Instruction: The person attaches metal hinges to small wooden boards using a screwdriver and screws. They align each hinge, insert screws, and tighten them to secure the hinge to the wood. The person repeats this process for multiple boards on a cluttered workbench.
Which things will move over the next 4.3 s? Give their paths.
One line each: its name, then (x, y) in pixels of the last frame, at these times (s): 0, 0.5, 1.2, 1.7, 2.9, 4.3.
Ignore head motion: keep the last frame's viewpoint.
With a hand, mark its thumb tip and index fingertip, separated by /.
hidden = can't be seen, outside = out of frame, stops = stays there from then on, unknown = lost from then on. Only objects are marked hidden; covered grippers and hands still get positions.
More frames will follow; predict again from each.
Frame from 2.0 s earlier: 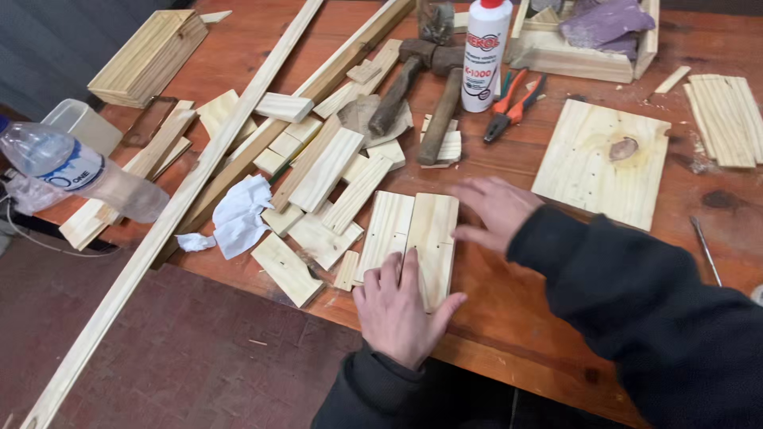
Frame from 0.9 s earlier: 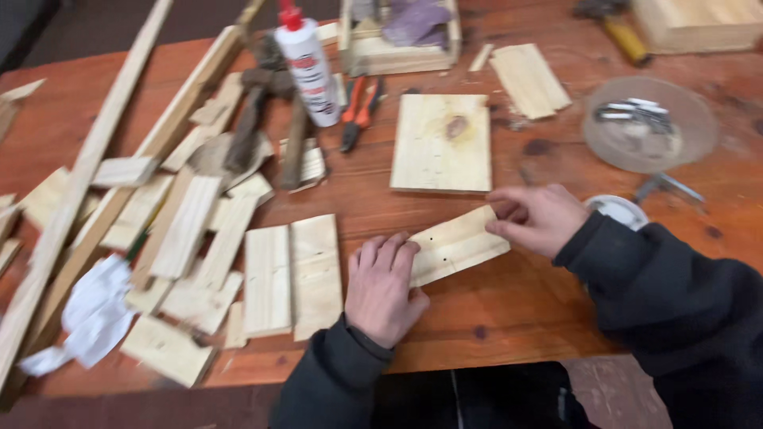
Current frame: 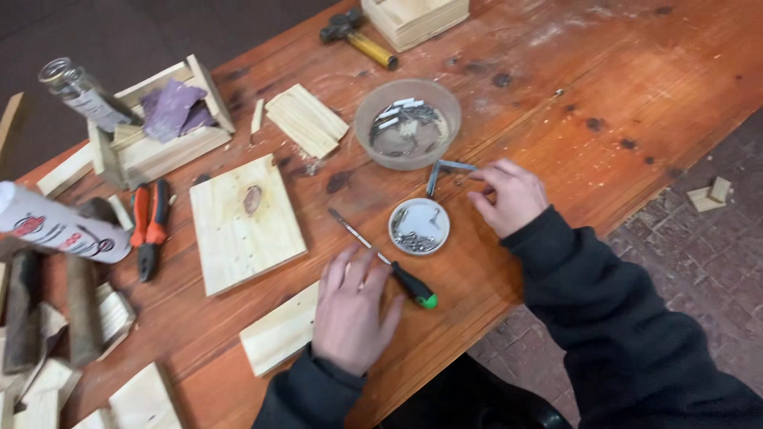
small pine board with drilled holes: (290, 327) (290, 327) (290, 327) (290, 327) (267, 325) (272, 327)
metal L-shaped bracket: (441, 166) (441, 164) (432, 191) (320, 315) (288, 320) (298, 335)
left hand: (394, 298)/(387, 274) (469, 240)/(433, 195) (420, 222)/(393, 190) (290, 309)/(293, 310) (280, 338)/(267, 313) (282, 330)/(275, 318)
right hand: (469, 192)/(471, 178) (477, 184)/(473, 172) (462, 193)/(460, 188) (319, 321)/(313, 318) (292, 355)/(291, 346) (300, 340)/(298, 341)

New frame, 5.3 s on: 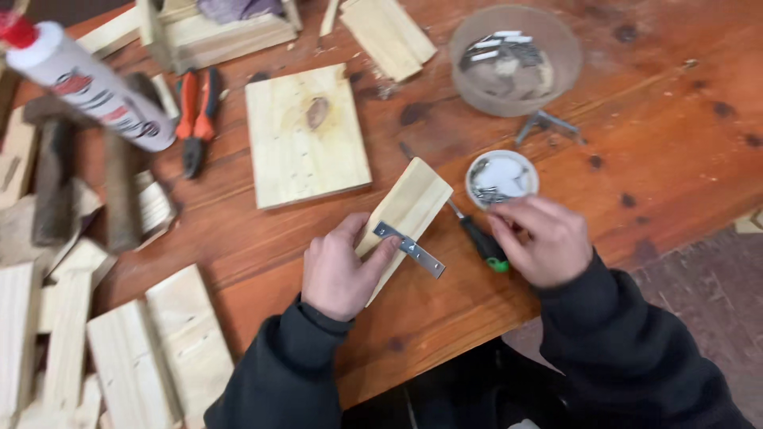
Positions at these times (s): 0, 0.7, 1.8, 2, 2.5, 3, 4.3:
small pine board with drilled holes: (399, 229) (398, 227) (364, 224) (363, 223) (364, 222) (340, 221) (290, 242)
metal L-shaped bracket: (409, 248) (409, 246) (360, 247) (360, 247) (359, 247) (354, 259) (310, 270)
black and green screwdriver: (464, 219) (464, 219) (464, 219) (464, 219) (464, 219) (453, 220) (413, 285)
small metal screw: hidden hidden (350, 248) (350, 248) (351, 248) (340, 243) (293, 256)
left hand: (399, 242)/(380, 226) (390, 240)/(372, 224) (358, 259)/(343, 246) (355, 263)/(343, 248) (357, 260)/(341, 247) (336, 256)/(319, 247) (290, 261)/(271, 262)
right hand: (490, 218)/(490, 211) (483, 186)/(485, 181) (357, 248)/(357, 252) (350, 249)/(357, 247) (353, 250)/(355, 248) (450, 246)/(450, 227) (434, 289)/(421, 277)

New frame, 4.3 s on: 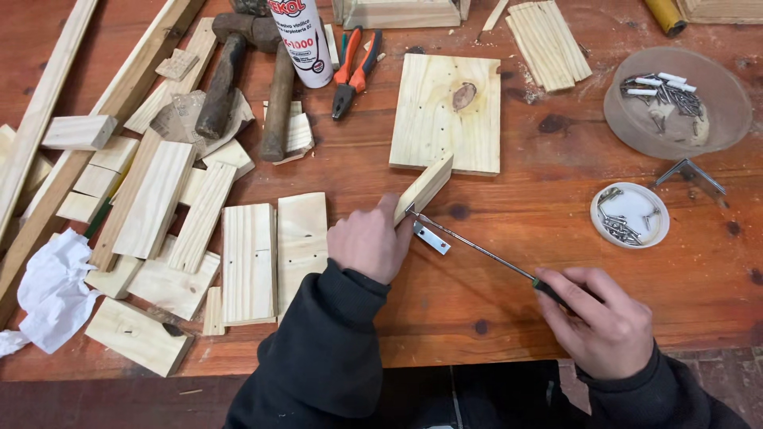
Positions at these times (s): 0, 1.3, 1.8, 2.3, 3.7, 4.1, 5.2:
black and green screwdriver: (529, 276) (529, 279) (526, 281) (518, 285) (519, 277) (514, 290) (519, 286)
right hand: (547, 288)/(542, 271) (541, 291)/(554, 284) (536, 292)/(551, 287) (513, 313)/(533, 272) (529, 283)/(528, 270) (514, 310)/(512, 280) (528, 295)/(543, 290)

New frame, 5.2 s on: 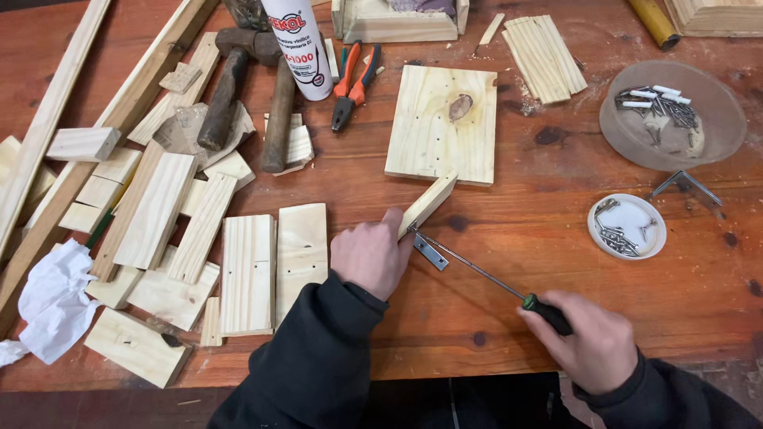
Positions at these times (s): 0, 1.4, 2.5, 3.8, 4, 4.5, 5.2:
small pine board with drilled holes: (420, 213) (422, 210) (422, 214) (405, 212) (433, 208) (538, 217) (542, 233)
metal L-shaped bracket: (424, 247) (428, 245) (426, 249) (416, 241) (446, 240) (547, 228) (547, 242)
black and green screwdriver: (519, 297) (518, 286) (510, 291) (584, 289) (616, 251) (654, 268) (654, 268)
small metal screw: (415, 230) (415, 229) (413, 235) (405, 231) (433, 230) (542, 223) (541, 236)
left hand: (411, 231)/(392, 227) (414, 236)/(393, 232) (410, 241)/(389, 243) (403, 233)/(377, 230) (431, 233)/(407, 223) (545, 229)/(528, 226) (544, 235)/(527, 232)
right hand: (527, 306)/(542, 301) (523, 310)/(515, 281) (510, 321)/(500, 295) (561, 311)/(544, 279) (598, 272)/(595, 248) (653, 245)/(657, 230) (635, 233)/(636, 228)

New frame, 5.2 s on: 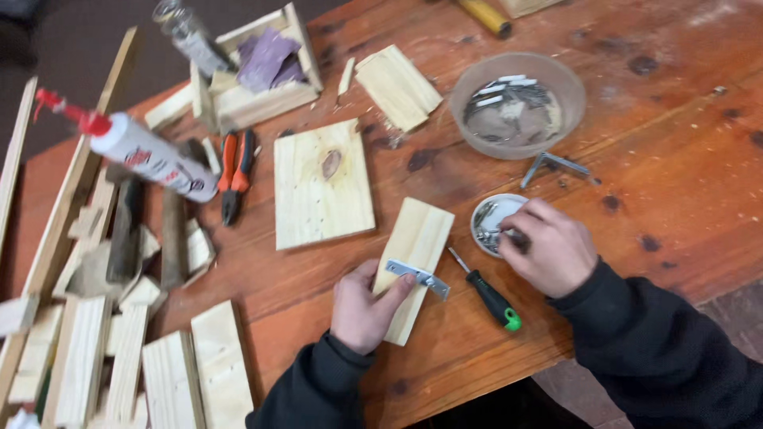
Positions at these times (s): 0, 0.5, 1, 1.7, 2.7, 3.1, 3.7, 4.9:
small pine board with drilled holes: (411, 269) (407, 285) (403, 284) (403, 281) (399, 280) (391, 275) (342, 267) (345, 265)
metal L-shaped bracket: (418, 276) (420, 299) (409, 295) (398, 286) (400, 286) (404, 288) (356, 294) (361, 294)
black and green screwdriver: (472, 276) (472, 276) (472, 276) (472, 276) (472, 276) (472, 276) (476, 278) (461, 339)
small metal screw: hidden (424, 289) (415, 292) (407, 288) (412, 288) (391, 282) (341, 282) (346, 283)
left hand: (409, 274)/(401, 272) (409, 294)/(391, 293) (405, 292)/(386, 293) (404, 294)/(387, 288) (399, 293)/(383, 288) (391, 291)/(375, 284) (341, 287)/(321, 292) (342, 291)/(323, 284)
right hand: (502, 236)/(503, 230) (435, 287)/(432, 283) (422, 298)/(427, 297) (415, 293)/(439, 296) (416, 300)/(430, 296) (405, 306)/(420, 293) (490, 296)/(479, 268) (470, 350)/(465, 328)

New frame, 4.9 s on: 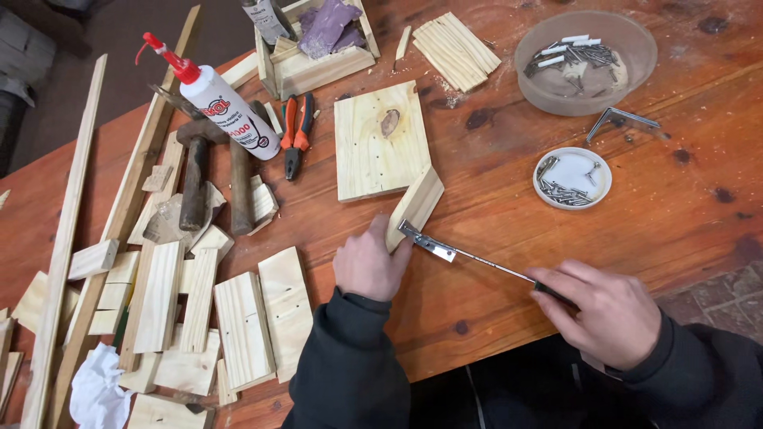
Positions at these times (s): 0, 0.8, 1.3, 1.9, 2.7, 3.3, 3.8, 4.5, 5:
black and green screwdriver: (531, 280) (535, 276) (535, 281) (537, 273) (533, 280) (537, 269) (538, 272) (542, 258) (540, 265)
right hand: (538, 293)/(532, 272) (541, 285)/(543, 269) (540, 291)/(539, 268) (540, 282)/(555, 270) (540, 294)/(539, 270) (545, 279)/(552, 261) (534, 290)/(554, 264) (545, 271)/(552, 255) (542, 276)/(549, 261)

